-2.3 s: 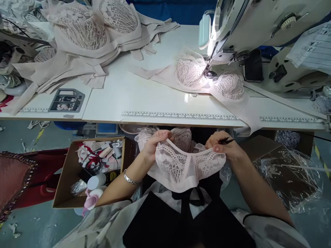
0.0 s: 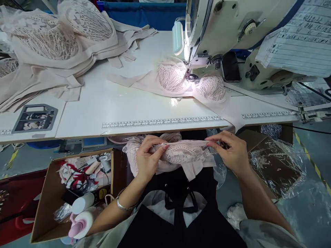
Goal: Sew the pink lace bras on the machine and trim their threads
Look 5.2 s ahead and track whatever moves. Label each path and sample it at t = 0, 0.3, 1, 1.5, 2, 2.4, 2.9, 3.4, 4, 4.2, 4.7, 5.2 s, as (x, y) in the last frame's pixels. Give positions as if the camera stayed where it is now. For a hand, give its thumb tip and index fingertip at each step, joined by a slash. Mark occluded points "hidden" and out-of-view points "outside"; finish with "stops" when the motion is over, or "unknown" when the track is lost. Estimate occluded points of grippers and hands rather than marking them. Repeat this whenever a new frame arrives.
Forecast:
pink lace bra: (186, 154) (188, 157) (199, 162) (200, 161) (201, 161) (202, 160) stops
black and orange thread snips: (223, 145) (240, 144) (226, 154) (224, 151) (222, 152) (228, 146) (232, 145) (255, 138) (225, 143) (221, 144) (213, 145) hidden
left hand: (168, 143)/(166, 144) (170, 149)/(169, 150) (196, 153)/(190, 160) (198, 151)/(191, 159) (197, 150)/(190, 157) (196, 150)/(191, 158) (199, 153)/(192, 153) (211, 146)/(205, 152) (212, 147)/(209, 149) (211, 146)/(208, 149) (208, 143)/(207, 147) (207, 144)/(206, 150)
right hand: (207, 141)/(207, 141) (216, 146)/(221, 151) (204, 157)/(210, 151) (204, 155)/(206, 147) (205, 153)/(209, 150) (210, 147)/(214, 151) (211, 145)/(221, 143) (235, 131)/(226, 142) (210, 139)/(211, 144) (210, 140)/(212, 143) (211, 141)/(210, 142) (207, 138)/(209, 139)

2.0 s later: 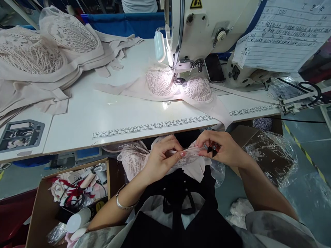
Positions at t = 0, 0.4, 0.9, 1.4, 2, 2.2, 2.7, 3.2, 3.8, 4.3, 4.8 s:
pink lace bra: (191, 161) (192, 160) (194, 160) (196, 159) (197, 160) (196, 160) (195, 158) (194, 159) (210, 170) (219, 189) (152, 164)
black and orange thread snips: (212, 150) (216, 144) (219, 142) (238, 133) (213, 141) (210, 142) (203, 144) hidden hidden hidden hidden
left hand: (187, 151)/(182, 158) (187, 151)/(182, 159) (190, 153)/(183, 153) (201, 145)/(197, 152) (201, 146)/(200, 148) (201, 145)/(199, 148) (198, 143)/(198, 147) (197, 144)/(198, 149) (189, 136)/(198, 128) (192, 168)/(199, 150) (145, 153)/(147, 150)
right hand: (196, 152)/(200, 149) (200, 147)/(204, 149) (201, 144)/(209, 142) (220, 128)/(214, 140) (199, 139)/(201, 143) (200, 139)/(202, 142) (201, 140)/(200, 141) (196, 138)/(199, 139) (229, 180)/(237, 179) unknown

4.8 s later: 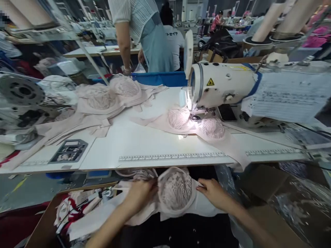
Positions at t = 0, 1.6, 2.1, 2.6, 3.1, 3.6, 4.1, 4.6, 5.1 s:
pink lace bra: (163, 198) (162, 191) stops
pink lace bra: (194, 128) (190, 125) (187, 125) (189, 125) (189, 126) (188, 126) (183, 128) (181, 123) (176, 121)
left hand: (157, 183)/(158, 180) (182, 127)/(187, 126) (180, 123)/(187, 125) (194, 133)/(189, 129) (186, 131)/(191, 125) (184, 125)/(190, 123) (182, 122)/(188, 123) (192, 129)/(192, 133) (189, 123)/(188, 130)
right hand: (197, 185)/(202, 192) (206, 127)/(193, 123) (199, 127)/(198, 127) (198, 125)/(201, 126) (207, 127)/(193, 124) (205, 127)/(192, 124) (202, 129)/(192, 124) (203, 126)/(196, 129) (200, 125)/(192, 127)

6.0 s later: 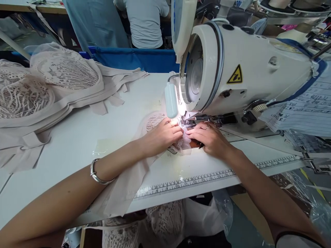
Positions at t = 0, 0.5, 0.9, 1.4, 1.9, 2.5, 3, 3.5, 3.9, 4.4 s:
pink lace bra: (158, 126) (157, 125) (156, 124) (156, 122) (153, 115) (152, 110) (151, 114) stops
pink lace bra: (45, 86) (45, 86) (45, 86) (45, 86) (45, 86) (45, 86) (35, 94) (143, 173) (174, 180) (173, 185)
black and orange thread snips: (200, 145) (200, 146) (200, 145) (203, 145) (202, 143) (205, 149) (208, 163) (226, 220) (187, 194) (182, 186)
left hand: (178, 134)/(179, 140) (179, 135)/(176, 139) (179, 135)/(177, 134) (179, 140)/(183, 139) (174, 131)/(181, 133) (143, 116)/(140, 100) (28, 118)/(32, 111) (100, 178)/(103, 155) (168, 203)/(163, 208) (179, 194)/(158, 206)
right hand: (194, 136)/(185, 138) (195, 135)/(187, 141) (195, 135)/(186, 138) (194, 138)/(188, 141) (203, 135)/(189, 138) (209, 145)/(200, 150) (211, 161)/(201, 162) (192, 243)/outside (171, 196)/(177, 202) (166, 185)/(181, 191)

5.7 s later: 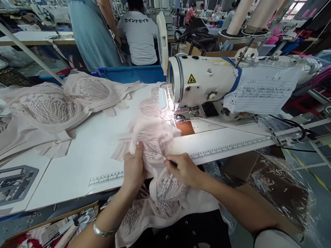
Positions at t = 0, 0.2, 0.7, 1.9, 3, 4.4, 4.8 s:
pink lace bra: (160, 164) (164, 163) (172, 154) (184, 149) (186, 150) (180, 144) (181, 143)
black and orange thread snips: (172, 163) (173, 159) (184, 148) (184, 125) (180, 131) (189, 133) (193, 137)
left hand: (145, 139)/(144, 152) (148, 134)/(146, 136) (169, 146)/(173, 144) (179, 138)/(176, 127) (180, 138)/(176, 124) (174, 133)/(174, 133) (176, 135)/(178, 135)
right hand: (164, 165)/(174, 170) (165, 160)/(176, 167) (182, 151)/(188, 157) (181, 125)/(183, 128) (181, 127)/(177, 124) (183, 132)/(187, 134) (191, 135)/(186, 131)

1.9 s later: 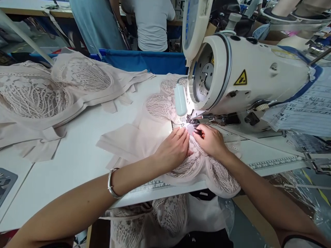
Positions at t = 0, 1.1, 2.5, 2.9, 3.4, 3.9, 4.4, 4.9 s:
pink lace bra: (197, 162) (198, 162) (193, 156) (194, 153) (194, 148) (194, 144) stops
black and orange thread snips: (199, 132) (193, 138) (205, 145) (209, 148) (201, 140) (202, 138) (207, 139) (206, 142)
left hand: (192, 149)/(189, 134) (194, 149)/(190, 130) (187, 143)/(186, 141) (190, 146)/(191, 145) (192, 149)/(190, 141) (193, 149)/(190, 136) stops
right hand: (195, 132)/(197, 135) (195, 134)/(189, 129) (199, 142)/(202, 145) (206, 145)/(200, 139) (207, 140)/(190, 129) (207, 135)/(191, 131) (204, 137)/(203, 133) (211, 138)/(192, 133)

